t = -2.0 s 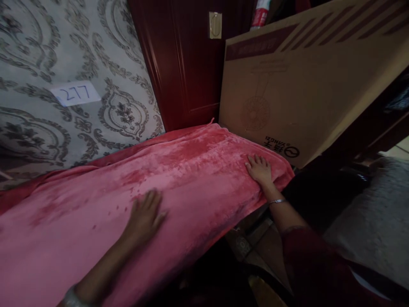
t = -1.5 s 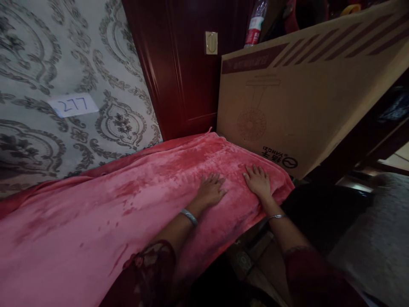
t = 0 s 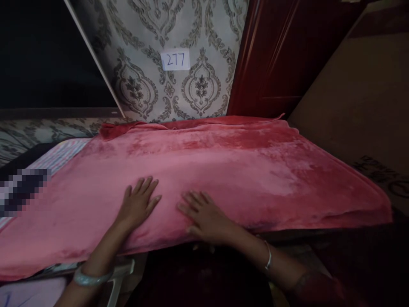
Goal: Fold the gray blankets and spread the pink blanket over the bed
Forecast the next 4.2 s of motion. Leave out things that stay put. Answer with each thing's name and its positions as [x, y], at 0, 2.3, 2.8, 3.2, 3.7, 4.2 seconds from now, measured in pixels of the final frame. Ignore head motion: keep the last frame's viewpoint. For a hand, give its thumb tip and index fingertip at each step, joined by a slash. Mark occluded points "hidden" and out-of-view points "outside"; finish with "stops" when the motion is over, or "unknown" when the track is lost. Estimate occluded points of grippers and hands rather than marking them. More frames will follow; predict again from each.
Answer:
right hand: [183, 234]/[177, 206] [283, 145]/[287, 140] [290, 146]/[294, 140] [296, 148]/[300, 144] [221, 193]/[213, 181] [201, 191]/[194, 180]

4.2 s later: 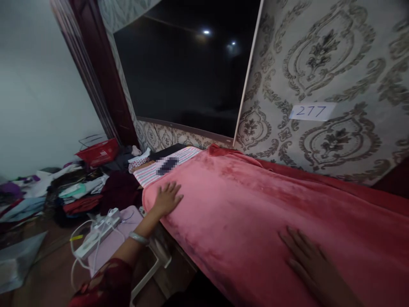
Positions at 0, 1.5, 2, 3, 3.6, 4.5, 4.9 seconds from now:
pink fleece blanket: [278, 229] [278, 229] [279, 229] [290, 243] [284, 244] [273, 239] [273, 242]
left hand: [181, 196]/[181, 186] [186, 163]/[186, 160] [188, 166]/[185, 163] [190, 157]/[189, 152] [180, 144]/[181, 140] [181, 147]/[182, 145] [189, 151]/[184, 152]

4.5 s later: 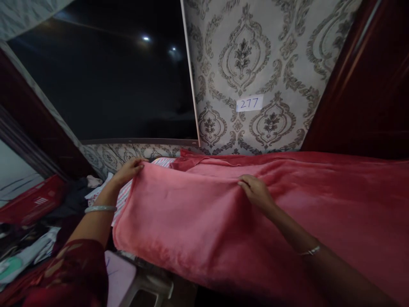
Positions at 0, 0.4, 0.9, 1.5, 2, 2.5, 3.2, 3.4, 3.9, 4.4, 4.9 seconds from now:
pink fleece blanket: [256, 220] [257, 223] [262, 225] [249, 215] [247, 213] [253, 214] [255, 217] [253, 218] [258, 226] [245, 207] [245, 200]
left hand: [146, 167]/[146, 165] [155, 168]/[151, 171] [161, 167]/[162, 171] [228, 187]/[227, 183] [216, 173]/[213, 175] [215, 168]/[211, 171] [216, 169]/[212, 171] [217, 170]/[213, 174] [206, 158]/[201, 162] [271, 194]/[273, 180] [304, 207]/[298, 211]
right hand: [238, 183]/[234, 185] [244, 192]/[247, 198] [241, 200]/[248, 210] [241, 197]/[243, 203] [306, 194]/[304, 184] [299, 203]/[303, 184] [319, 198]/[313, 199] [352, 189]/[344, 194] [363, 188]/[366, 200] [315, 200]/[323, 210] outside/[405, 193]

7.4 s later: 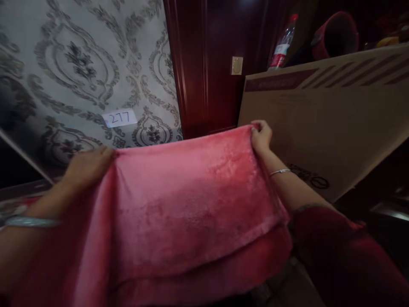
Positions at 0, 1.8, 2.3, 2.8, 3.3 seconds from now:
pink fleece blanket: [160, 217] [166, 212] [166, 212] [165, 215] [147, 235]
left hand: [115, 153]/[111, 157] [227, 191]/[230, 193] [234, 206]/[235, 203] [234, 212]/[236, 213] [205, 228]/[211, 218]
right hand: [253, 127]/[252, 124] [259, 191]/[255, 184] [259, 187]/[260, 193] [266, 192]/[267, 195] [256, 193]/[256, 187]

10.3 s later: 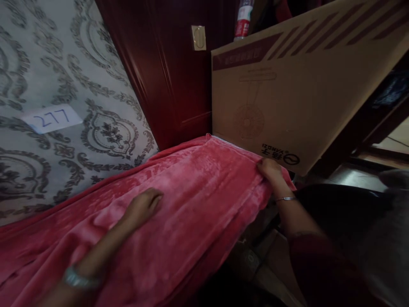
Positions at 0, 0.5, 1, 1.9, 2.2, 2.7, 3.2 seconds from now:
pink fleece blanket: [144, 223] [169, 209] [180, 198] [181, 194] [186, 190] [193, 187] [197, 182]
left hand: [159, 198]/[164, 199] [183, 160]/[180, 166] [177, 157]/[176, 159] [183, 154]/[180, 156] [194, 148]/[190, 153] [205, 142]/[203, 145] [203, 141]/[202, 141]
right hand: [259, 164]/[259, 165] [259, 162]/[260, 164] [259, 160]/[260, 161] [260, 159]/[260, 160] [268, 159]/[260, 158] [265, 159]/[259, 157] [268, 156]/[260, 157]

